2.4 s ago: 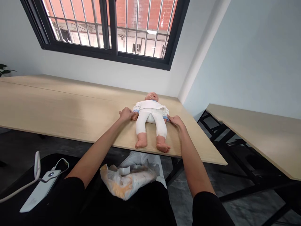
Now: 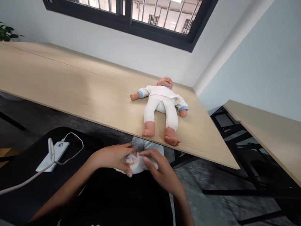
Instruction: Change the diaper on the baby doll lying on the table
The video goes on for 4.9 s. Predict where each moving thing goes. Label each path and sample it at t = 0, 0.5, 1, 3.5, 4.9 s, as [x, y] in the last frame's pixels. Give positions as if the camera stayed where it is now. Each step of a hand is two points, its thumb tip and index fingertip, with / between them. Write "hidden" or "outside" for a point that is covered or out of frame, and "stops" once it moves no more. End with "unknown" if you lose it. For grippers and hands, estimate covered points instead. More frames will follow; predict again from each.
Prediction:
white diaper with orange print: [135, 164] [132, 173] [135, 171] [136, 179] [134, 176]
left hand: [132, 178]/[137, 160] [127, 168]/[130, 159] [132, 156]/[132, 155] unknown
right hand: [144, 163]/[140, 160] [131, 183]/[133, 152] [136, 165]/[136, 164] [143, 150]/[140, 151] [157, 152]/[156, 155]

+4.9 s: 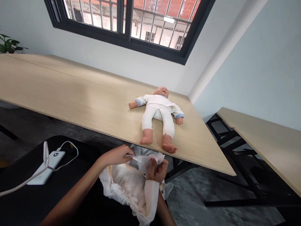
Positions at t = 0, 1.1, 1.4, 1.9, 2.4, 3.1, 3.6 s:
left hand: [132, 160]/[131, 164] [136, 171]/[131, 171] [133, 176]/[135, 169] [139, 169]/[144, 168] [136, 168]/[135, 168] [140, 155]/[137, 156] [141, 157]/[138, 157]
right hand: [154, 159]/[154, 162] [152, 155]/[152, 158] [151, 154]/[150, 158] [155, 152]/[155, 154] [154, 153]/[153, 157] [151, 153]/[151, 156] [142, 161]/[138, 156]

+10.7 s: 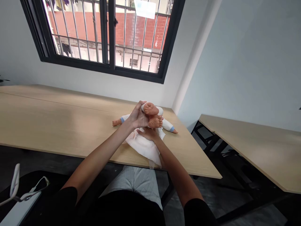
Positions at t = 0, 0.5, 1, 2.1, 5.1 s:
white diaper with orange print: [145, 144] hidden hidden [144, 148] [150, 134]
left hand: [148, 103]/[156, 107] [152, 110]/[156, 115] [139, 137]/[148, 142] [135, 139]/[132, 133] unknown

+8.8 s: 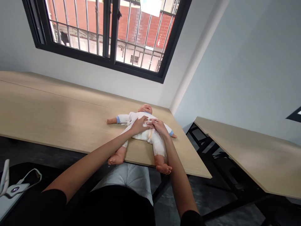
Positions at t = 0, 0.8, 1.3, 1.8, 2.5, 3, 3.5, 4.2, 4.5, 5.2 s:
left hand: [151, 127]/[149, 120] [144, 125]/[148, 125] [136, 117]/[140, 117] [124, 125]/[126, 122] [126, 121]/[125, 122] [125, 125]/[125, 126] [124, 125]/[125, 127] [124, 119]/[127, 120] [124, 117]/[126, 118] [128, 119]/[126, 120]

